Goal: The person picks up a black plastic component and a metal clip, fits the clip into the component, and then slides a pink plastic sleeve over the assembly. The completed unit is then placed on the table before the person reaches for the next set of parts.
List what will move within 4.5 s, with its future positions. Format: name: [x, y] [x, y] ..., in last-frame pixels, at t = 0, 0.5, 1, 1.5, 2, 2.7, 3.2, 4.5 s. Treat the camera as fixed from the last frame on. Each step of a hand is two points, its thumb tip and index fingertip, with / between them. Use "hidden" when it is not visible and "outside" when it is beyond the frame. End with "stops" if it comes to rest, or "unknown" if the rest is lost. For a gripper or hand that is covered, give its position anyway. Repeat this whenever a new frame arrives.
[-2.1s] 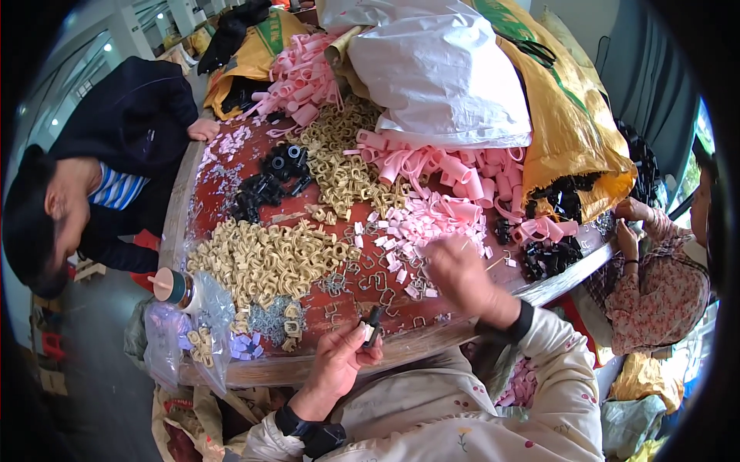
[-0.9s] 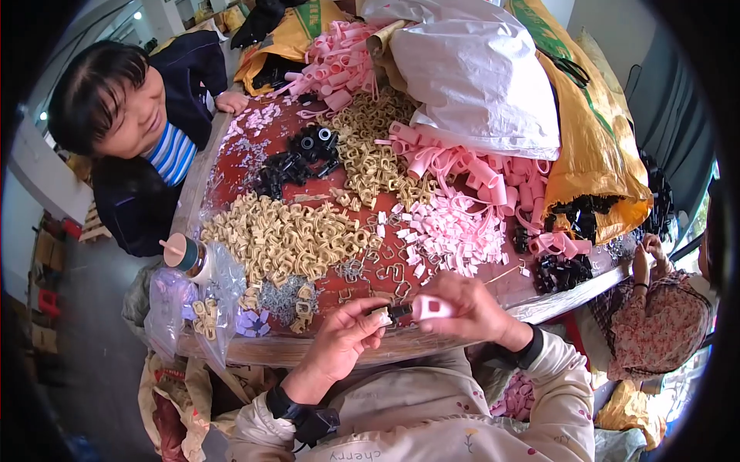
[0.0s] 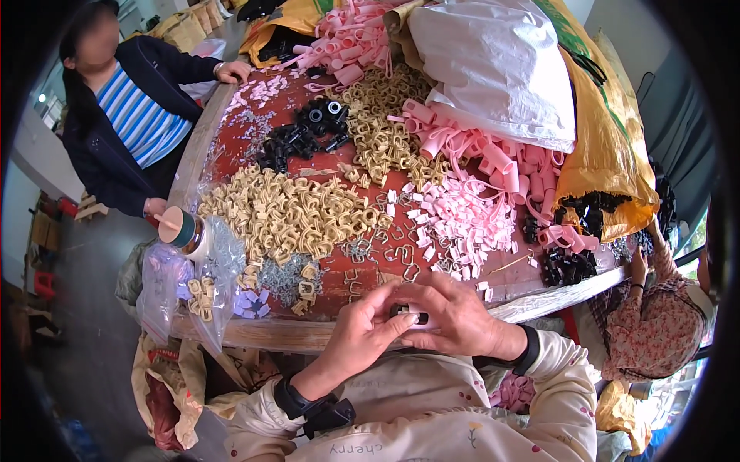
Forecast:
pink plastic sleeve with loop: [421, 319] [455, 327] hidden hidden hidden hidden hidden hidden
black plastic component: hidden hidden hidden hidden hidden [334, 283] [333, 266] [368, 273]
left hand: [414, 317]/[409, 286] [432, 323]/[430, 285] [350, 171]/[339, 158] [346, 151]/[338, 142] [353, 165]/[350, 165] [336, 279]/[340, 270] [355, 268]/[351, 256] [389, 273]/[388, 272]
right hand: [412, 341]/[407, 286] [448, 365]/[437, 307] [551, 343]/[561, 330] [538, 314]/[544, 297] [431, 259]/[423, 246] [374, 224]/[373, 221] [381, 234]/[380, 228] [400, 285]/[400, 272]

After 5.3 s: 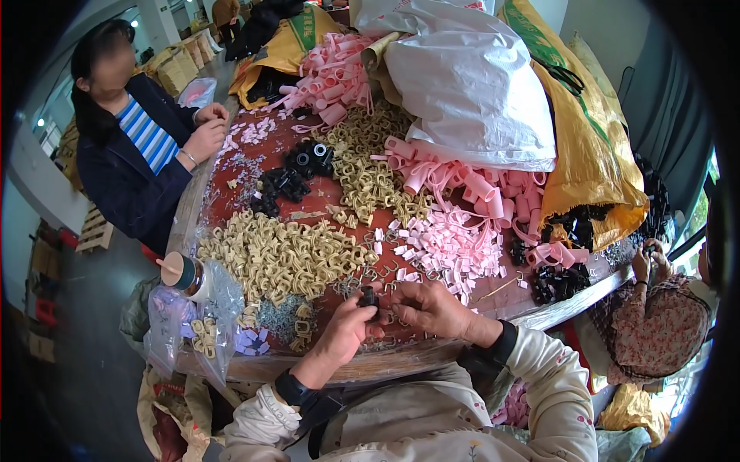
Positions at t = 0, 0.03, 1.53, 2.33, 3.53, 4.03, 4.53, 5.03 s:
black plastic component: [369, 303] [371, 304] [391, 319] [329, 322] [371, 308] [375, 313] [373, 318] [384, 330]
metal wire clip: hidden hidden [404, 310] hidden [384, 296] [386, 309] [393, 314] [386, 333]
left hand: [371, 303]/[380, 289] [370, 303]/[381, 290] [377, 324]/[397, 311] [318, 331]/[327, 322] [361, 322]/[366, 310] [367, 328]/[368, 313] [364, 330]/[371, 314] [374, 341]/[385, 329]
right hand: [398, 311]/[398, 306] [398, 314]/[399, 308] [403, 311]/[401, 312] [405, 298]/[400, 284] [393, 297]/[381, 298] [394, 302]/[388, 312] [402, 313]/[399, 318] [393, 339]/[394, 334]

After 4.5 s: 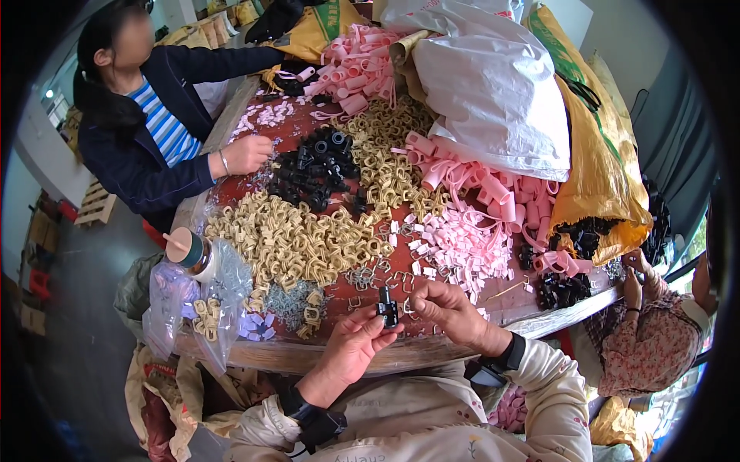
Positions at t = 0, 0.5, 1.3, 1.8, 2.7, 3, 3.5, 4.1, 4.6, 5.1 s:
black plastic component: [386, 308] [397, 321] [373, 313] [356, 304] [374, 299] [385, 308] [339, 305] [241, 332] [252, 331] [337, 319]
metal wire clip: [407, 306] [400, 324] [375, 318] [359, 309] [377, 305] hidden hidden hidden hidden hidden
beige plastic insert: hidden hidden hidden hidden [404, 297] [390, 312] [341, 310] [245, 336] [258, 335] [340, 327]
small purple plastic button: hidden hidden hidden hidden hidden hidden hidden hidden [273, 331] [354, 325]
left hand: [377, 320]/[385, 305] [387, 332]/[398, 320] [369, 325]/[375, 316] [353, 314]/[357, 308] [369, 312]/[372, 302] [378, 319]/[386, 309] [333, 314]/[346, 306] [239, 341]/[247, 332] [260, 344]/[248, 326] [338, 336]/[336, 316]
right hand: [417, 305]/[413, 310] [408, 331]/[408, 326] [398, 294]/[396, 276] [392, 270]/[388, 260] [409, 292]/[407, 292] [397, 308]/[396, 307] [379, 314]/[380, 310] [309, 338]/[300, 333] [286, 334]/[284, 330] [362, 331]/[359, 337]

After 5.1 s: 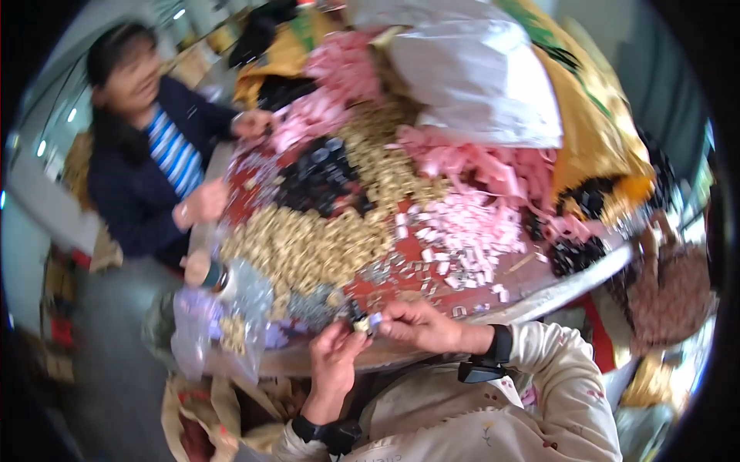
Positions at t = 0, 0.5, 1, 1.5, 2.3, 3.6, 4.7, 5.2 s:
black plastic component: [358, 318] [399, 306] [429, 308] [435, 318] [416, 315] [430, 332] [435, 340] hidden
beige plastic insert: [362, 325] [402, 312] [429, 316] [430, 325] hidden hidden hidden hidden
small purple plastic button: [375, 320] [417, 308] [438, 317] [435, 329] hidden hidden hidden hidden
pink plastic sleeve with loop: hidden hidden hidden hidden [503, 184] [451, 326] [459, 327] [491, 306]
left hand: [362, 334]/[357, 315] [397, 317]/[400, 305] [427, 321]/[429, 311] [431, 322]/[436, 315] [407, 310]/[417, 309] [421, 331]/[425, 329] [430, 334]/[430, 330] [406, 343]/[406, 332]
right hand: [383, 325]/[381, 332] [427, 306]/[423, 320] [452, 326]/[444, 334] [450, 332]/[456, 313] [494, 197]/[501, 186] [437, 345]/[431, 319] [446, 330]/[443, 315] [433, 342]/[440, 330]

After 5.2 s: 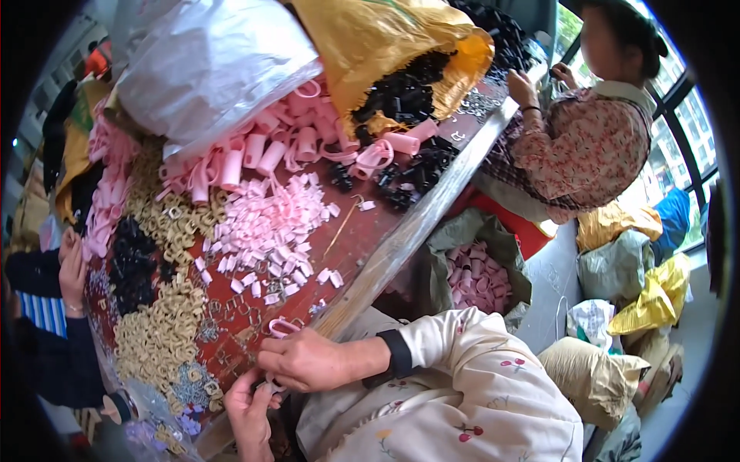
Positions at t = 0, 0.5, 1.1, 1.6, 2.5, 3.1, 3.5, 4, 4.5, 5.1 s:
black plastic component: hidden hidden [287, 366] [270, 365] [165, 419] [226, 370] [250, 350] [256, 345] stops
beige plastic insert: hidden hidden hidden hidden [169, 424] [225, 376] [248, 356] [257, 352] [259, 348] hidden
pink plastic sleeve with loop: [281, 335] [283, 349] [287, 363] [286, 352] [279, 295] [309, 291] stops
small pink plastic button: hidden hidden hidden hidden hidden hidden [264, 331] [262, 355] [261, 346] hidden
left hand: [265, 383]/[263, 369] [266, 369]/[263, 356] [277, 364]/[278, 349] [266, 361]/[267, 344] [173, 426]/[158, 420] [223, 384]/[211, 365] [246, 365]/[240, 344] [256, 360]/[248, 340] [261, 357]/[255, 336] [281, 335]/[287, 316]
right hand: [279, 376]/[274, 364] [283, 364]/[281, 354] [297, 340]/[285, 342] [297, 338]/[287, 331] [294, 283]/[293, 275] [287, 300]/[278, 295] [269, 329]/[270, 324] [268, 357]/[272, 352] [266, 353]/[259, 338] [304, 335]/[285, 326]

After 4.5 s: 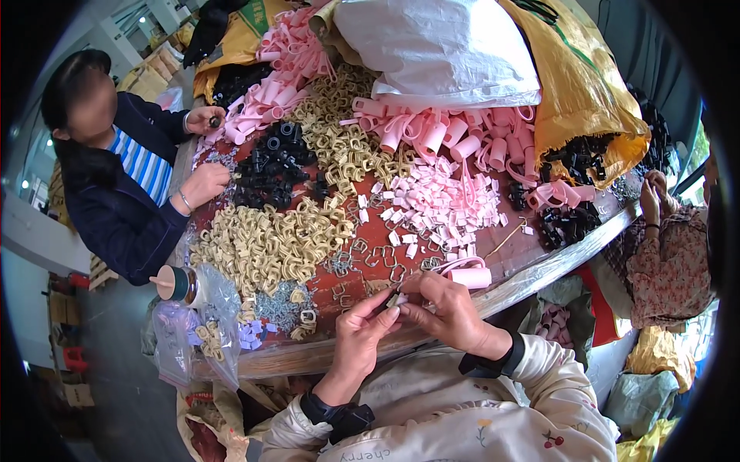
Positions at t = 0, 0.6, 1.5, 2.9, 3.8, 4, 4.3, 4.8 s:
black plastic component: [395, 300] [398, 297] [402, 291] [419, 343] hidden hidden hidden hidden
pink plastic sleeve with loop: [469, 277] [469, 277] hidden [421, 346] [543, 331] hidden hidden hidden
left hand: [394, 310]/[392, 290] [427, 300]/[435, 286] [394, 293]/[397, 283] [413, 334]/[417, 317] [426, 315]/[427, 291] [363, 252]/[355, 231] [321, 192]/[312, 178] [313, 270]/[319, 250]
right hand: [407, 309]/[409, 293] [441, 310]/[437, 294] [450, 254]/[444, 241] [428, 376]/[398, 321] [554, 335]/[551, 317] [556, 344]/[562, 324] [523, 333]/[521, 306] [428, 298]/[412, 278]

